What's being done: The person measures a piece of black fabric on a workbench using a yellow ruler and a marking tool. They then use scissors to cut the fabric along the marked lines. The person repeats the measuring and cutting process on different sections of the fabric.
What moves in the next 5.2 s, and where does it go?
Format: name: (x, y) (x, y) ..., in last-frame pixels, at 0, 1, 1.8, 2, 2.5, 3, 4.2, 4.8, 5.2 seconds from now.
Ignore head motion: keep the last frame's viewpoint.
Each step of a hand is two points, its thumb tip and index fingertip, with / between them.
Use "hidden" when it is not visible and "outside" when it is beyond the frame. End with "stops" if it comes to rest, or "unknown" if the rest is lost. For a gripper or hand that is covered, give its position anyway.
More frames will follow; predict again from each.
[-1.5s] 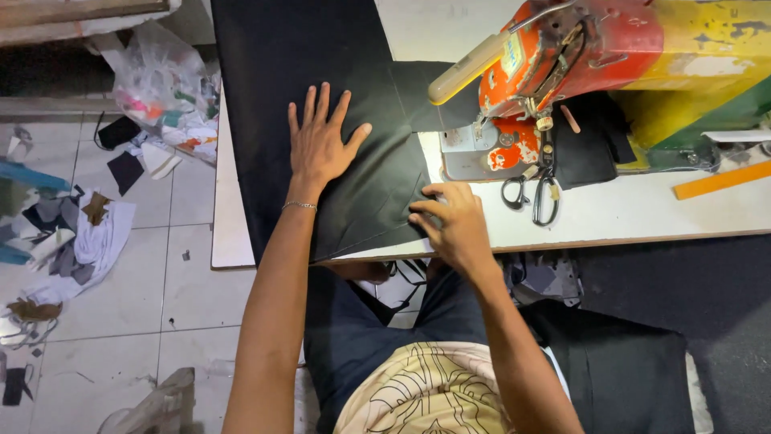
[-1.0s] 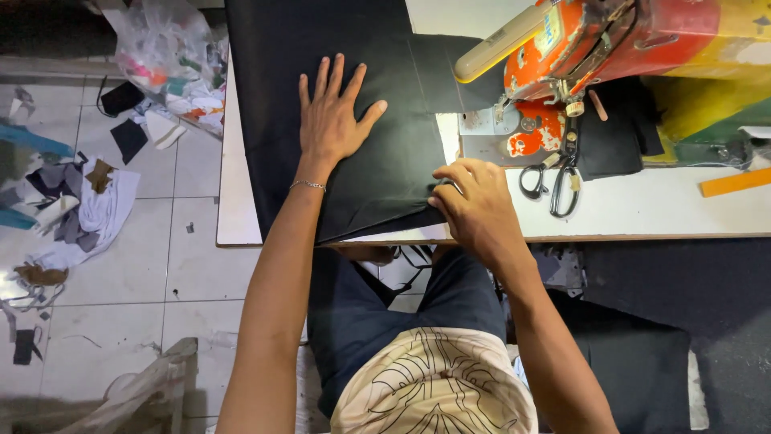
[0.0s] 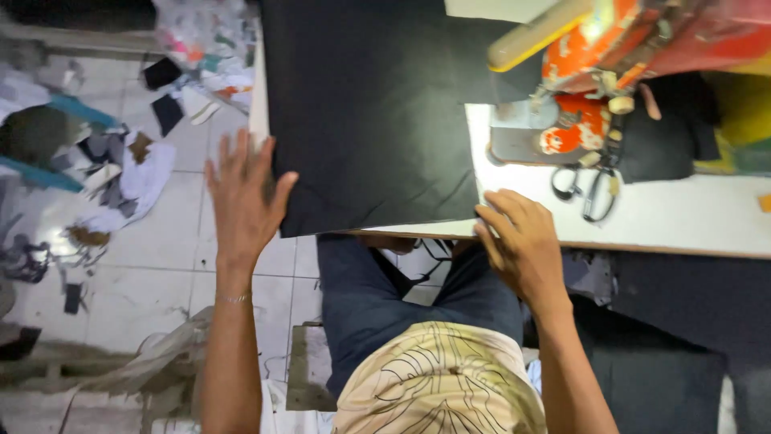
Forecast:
black fabric piece: (373, 108) (373, 108) (373, 108) (373, 108) (373, 108) (373, 108) (373, 108) (380, 61) (388, 51)
yellow ruler: (765, 203) (765, 203) (765, 203) (765, 203) outside outside (387, 128) (366, 92) (384, 111)
pink marking chalk: (651, 101) hidden hidden hidden hidden hidden hidden (335, 138) (288, 165)
left hand: (296, 174)/(273, 140) (306, 115)/(287, 73) (357, 122)/(372, 85) (353, 146)/(377, 112) (353, 172)/(371, 146) (340, 130)/(361, 119) (365, 63)/(379, 80) (341, 27)/(353, 39) (371, 38)/(377, 53)
right hand: (474, 223)/(478, 209) (465, 224)/(475, 206) (456, 201)/(474, 195) (559, 191)/(566, 194) (754, 209)/(754, 232) (684, 260)/(663, 259) (619, 171)/(638, 154) (325, 171)/(333, 166) (283, 190)/(290, 196)

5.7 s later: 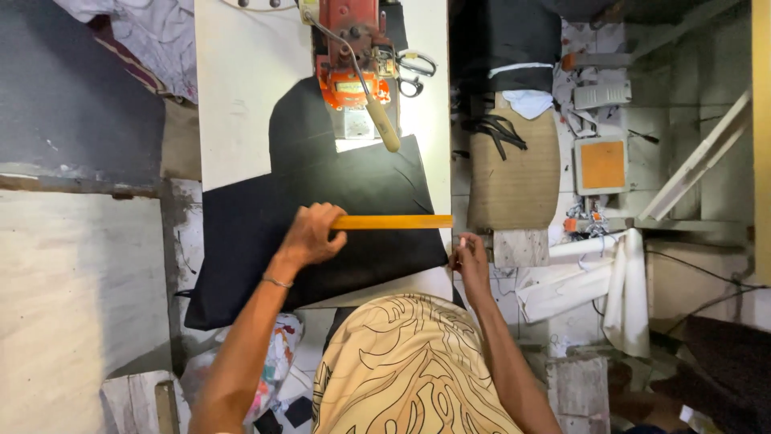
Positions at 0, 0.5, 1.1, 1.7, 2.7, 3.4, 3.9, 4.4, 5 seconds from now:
yellow ruler: (383, 222) (471, 196) (456, 214) (452, 217) (453, 224) (463, 222) (371, 221) (345, 214) (366, 254)
left hand: (341, 235)/(342, 219) (292, 158)/(284, 150) (293, 142)/(285, 141) (294, 155)/(284, 161) (422, 200)/(414, 194) (402, 211)/(396, 192) (332, 244)/(337, 232) (310, 233)/(313, 222) (324, 258)/(330, 249)
right hand: (459, 246)/(458, 236) (477, 172)/(466, 197) (430, 226)/(445, 227) (427, 226)/(438, 228) (420, 226)/(433, 226) (453, 211)/(453, 228) (416, 248)/(422, 235) (432, 273)/(436, 251) (462, 288)/(476, 269)

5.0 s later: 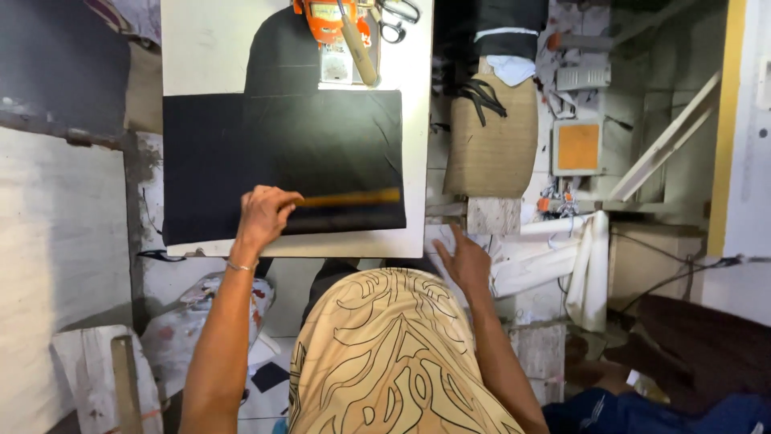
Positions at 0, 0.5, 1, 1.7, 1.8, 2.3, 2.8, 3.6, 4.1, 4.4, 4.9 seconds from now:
yellow ruler: (335, 199) (332, 189) (337, 182) (337, 183) (337, 183) (333, 183) (335, 181) (329, 104) (334, 103) (332, 101) (321, 103)
pink marking chalk: hidden hidden hidden (385, 300) (405, 277) (311, 194) (308, 192) (341, 207) (316, 144) (303, 110) (315, 182)
left hand: (293, 208)/(300, 199) (291, 196)/(299, 187) (296, 186)/(303, 179) (298, 183)/(305, 176) (298, 184)/(304, 178) (296, 184)/(301, 177) (295, 185)/(301, 178) (288, 105)/(293, 99) (294, 104)/(299, 96) (293, 103)/(297, 95) (280, 104)/(287, 101)
right hand: (432, 244)/(447, 227) (465, 272)/(473, 263) (419, 277)/(416, 256) (378, 303)/(377, 299) (408, 280)/(404, 277) (305, 196)/(313, 196) (304, 195)/(314, 199) (339, 209)/(349, 211) (316, 146)/(328, 156) (306, 115)/(314, 121) (316, 185)/(325, 187)

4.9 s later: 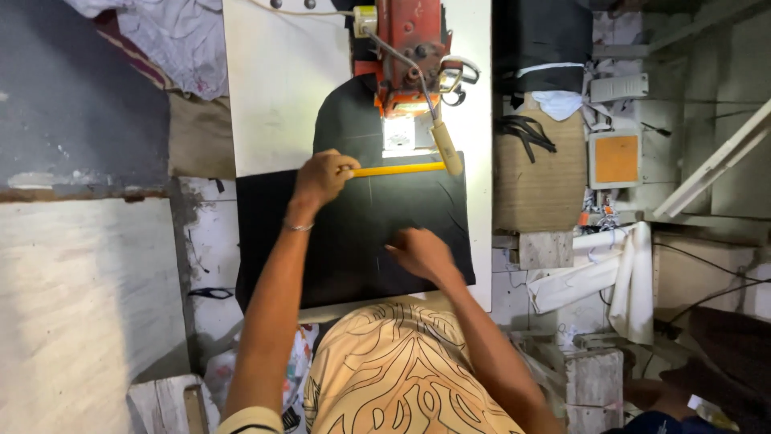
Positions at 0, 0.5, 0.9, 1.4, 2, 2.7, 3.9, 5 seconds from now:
yellow ruler: (392, 170) (368, 233) (366, 222) (368, 222) (364, 223) (367, 220) (339, 224) (339, 224)
black-handled scissors: (455, 78) (455, 78) (455, 78) (455, 78) (455, 78) (455, 78) (445, 79) (440, 357)
pink marking chalk: (389, 247) (437, 255) (412, 262) (394, 233) (369, 160) hidden hidden hidden
left hand: (352, 173)/(356, 169) (365, 168)/(381, 160) (376, 247)/(358, 195) (375, 249)/(366, 197) (375, 253)/(363, 197) (376, 250)/(365, 194) (367, 298)/(335, 276) (364, 282)/(356, 245)
right hand: (392, 251)/(399, 250) (438, 260)/(443, 261) (412, 269)/(420, 269) (393, 237)/(399, 240) (368, 160)/(375, 162) (380, 255)/(386, 250) (453, 85)/(449, 65) (424, 362)/(436, 356)

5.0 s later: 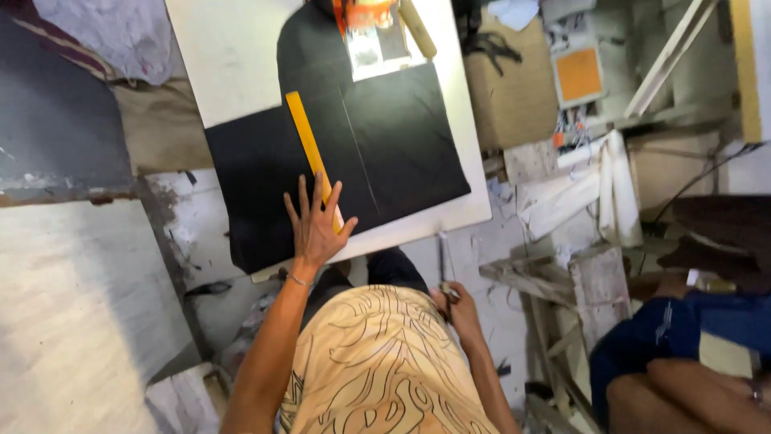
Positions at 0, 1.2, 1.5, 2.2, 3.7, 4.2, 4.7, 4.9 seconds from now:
black-handled scissors: (446, 280) (451, 281) (398, 269) (395, 262) (389, 240) (384, 222) (379, 206) (372, 189)
right hand: (431, 289)/(441, 284) (442, 293)/(447, 288) (387, 293)/(399, 277) (388, 278)/(394, 267) (378, 260)/(390, 258) (370, 242)/(386, 241) (364, 226)/(381, 226) (356, 205)/(374, 210)

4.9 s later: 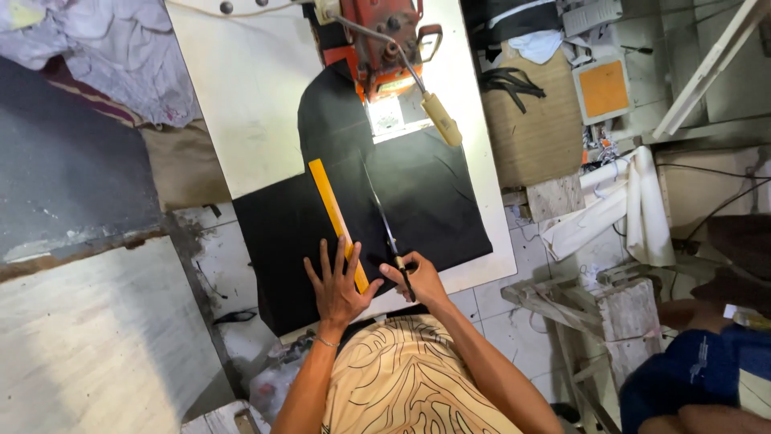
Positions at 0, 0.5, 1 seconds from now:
black-handled scissors: (396, 256) (389, 236) (386, 219)
right hand: (381, 268)/(398, 268) (374, 252)/(390, 250) (367, 233)/(396, 233)

